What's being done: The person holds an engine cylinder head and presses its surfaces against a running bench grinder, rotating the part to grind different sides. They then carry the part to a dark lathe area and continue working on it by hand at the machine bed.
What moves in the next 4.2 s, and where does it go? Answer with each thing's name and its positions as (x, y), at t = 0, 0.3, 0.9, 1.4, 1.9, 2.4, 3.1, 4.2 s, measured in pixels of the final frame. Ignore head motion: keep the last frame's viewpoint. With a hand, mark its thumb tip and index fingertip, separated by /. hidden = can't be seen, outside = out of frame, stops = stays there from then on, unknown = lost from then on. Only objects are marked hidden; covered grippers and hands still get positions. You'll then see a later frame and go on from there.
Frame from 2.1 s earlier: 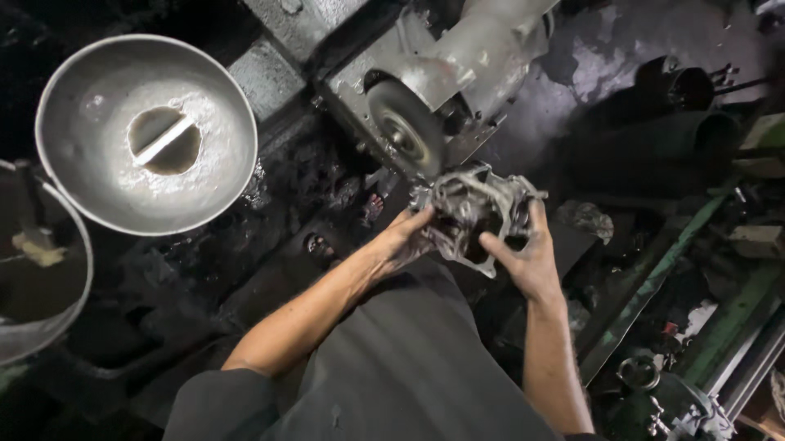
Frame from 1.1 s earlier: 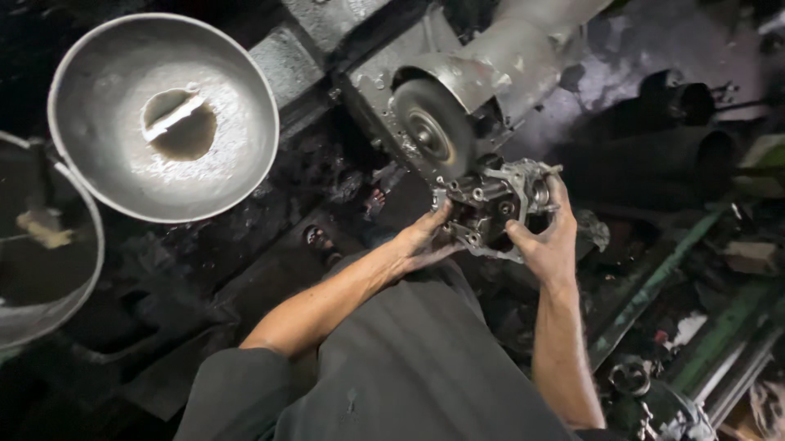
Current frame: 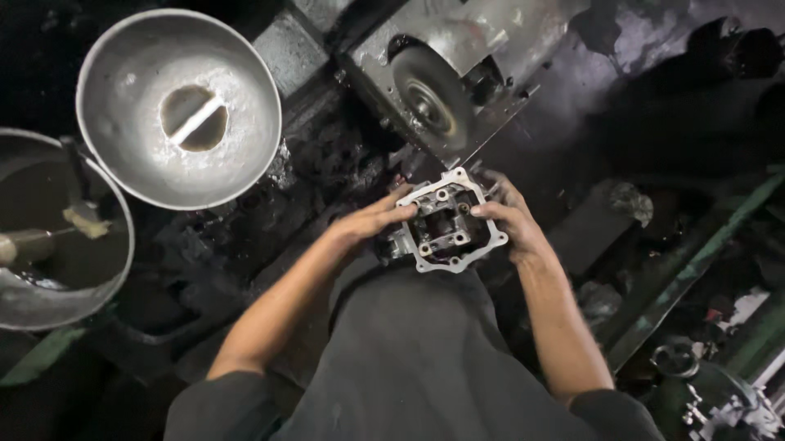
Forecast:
aluminium engine cylinder head: (446, 222) (464, 203) (436, 191) (461, 176) (415, 231) (508, 315) (587, 343) (585, 425)
left hand: (419, 215)/(427, 192) (411, 178)/(448, 180) (407, 170)/(446, 178) (400, 159)/(444, 169) (387, 215)/(401, 198) (467, 340)/(495, 282) (612, 314)/(594, 308) (547, 304)/(545, 295)
right hand: (484, 208)/(477, 173) (481, 220)/(506, 173) (458, 188)/(466, 163) (485, 164)/(501, 148) (446, 245)/(448, 218) (522, 320)/(537, 269) (577, 407)/(586, 371) (574, 424)/outside

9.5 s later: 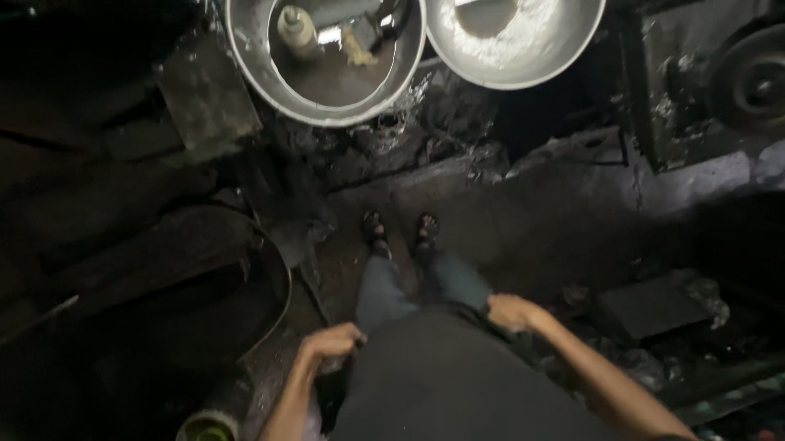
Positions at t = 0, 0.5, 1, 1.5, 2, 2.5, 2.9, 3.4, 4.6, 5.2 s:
engine cylinder block with round bore: (386, 124) (386, 124) (390, 119) (390, 118) (391, 114) (399, 139) (389, 100) (391, 100) (399, 141) (394, 130)
left hand: (357, 343)/(366, 329) (396, 167)/(394, 163) (389, 94)/(386, 91) (385, 95)/(385, 94) (387, 95)/(377, 86) (393, 114)/(391, 109) (385, 89)/(383, 91) (386, 90)/(387, 91) (392, 110)/(391, 110) (390, 105)/(390, 103)
right hand: (483, 314)/(490, 313) (420, 180)/(419, 175) (379, 111)/(380, 97) (383, 107)/(387, 94) (384, 101)/(385, 85) (395, 121)/(396, 108) (384, 95)/(376, 90) (389, 96)/(383, 88) (397, 118)/(398, 118) (394, 110)/(394, 101)

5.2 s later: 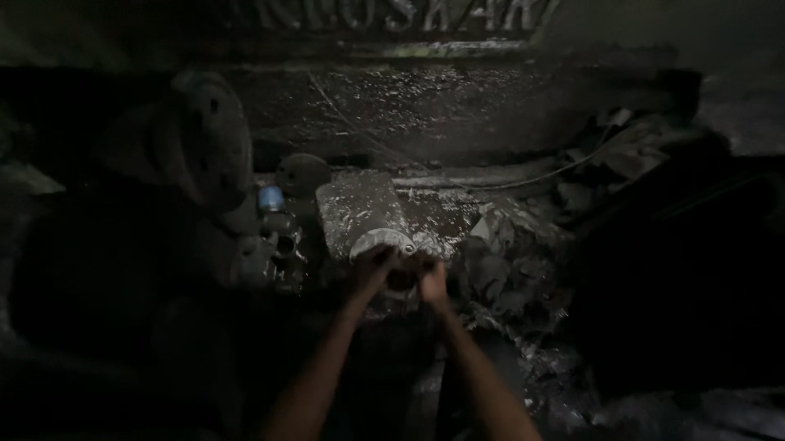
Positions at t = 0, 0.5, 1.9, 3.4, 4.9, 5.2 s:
engine cylinder block with round bore: (401, 277) (400, 285) (402, 282) (397, 261) (395, 233) (395, 298)
left hand: (403, 233)/(403, 234) (403, 234)/(400, 235) (400, 235)/(397, 230) (399, 227)/(397, 228) (395, 216)/(383, 224) (399, 242)/(388, 240)
right hand: (407, 239)/(410, 226) (405, 247)/(402, 240) (414, 239)/(418, 219) (413, 219)/(414, 224) (401, 200)/(402, 206) (408, 248)/(407, 247)

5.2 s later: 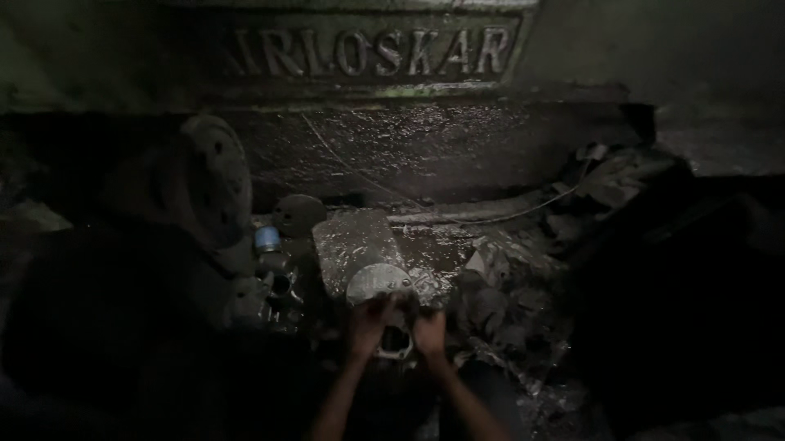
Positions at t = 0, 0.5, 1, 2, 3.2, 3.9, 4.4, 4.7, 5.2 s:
engine cylinder block with round bore: (394, 334) (396, 337) (395, 330) (397, 292) (390, 342) (391, 296) (390, 312) (391, 292) (396, 277)
left hand: (396, 277)/(385, 276) (395, 277)/(390, 277) (391, 273)/(388, 284) (392, 258)/(385, 274) (393, 281)/(385, 274) (389, 259)/(385, 271) (389, 259)/(383, 264) (388, 250)/(386, 265) (389, 245)/(389, 260)
right hand: (405, 282)/(404, 282) (404, 283)/(413, 274) (403, 277)/(402, 269) (408, 249)/(412, 253) (407, 293)/(409, 283) (406, 256)/(409, 259) (411, 271)/(411, 263) (407, 250)/(415, 259) (412, 239)/(415, 247)

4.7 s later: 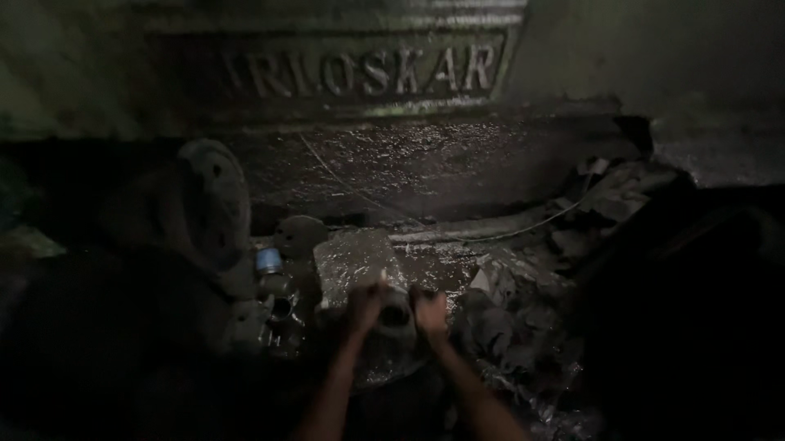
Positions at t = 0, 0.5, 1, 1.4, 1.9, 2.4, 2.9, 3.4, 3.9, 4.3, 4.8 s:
engine cylinder block with round bore: (394, 314) (399, 298) (399, 289) (397, 314) (384, 319) (399, 316) (388, 346) (400, 356) (399, 348) (395, 290) (395, 278)
left hand: (389, 271)/(388, 286) (390, 266)/(391, 281) (390, 262)/(385, 275) (391, 272)/(388, 285) (384, 263)/(390, 276) (380, 250)/(382, 259) (390, 275)/(392, 279) (392, 281)/(388, 288) (386, 281)/(391, 298) (387, 254)/(390, 270) (383, 247)/(383, 260)
right hand: (409, 271)/(417, 279) (414, 260)/(417, 267) (412, 250)/(414, 264) (418, 271)/(425, 270) (417, 292)/(417, 282) (406, 308)/(417, 312) (416, 302)/(418, 304) (419, 308)/(418, 289) (419, 295)/(420, 287) (412, 248)/(412, 255) (409, 243)/(408, 261)

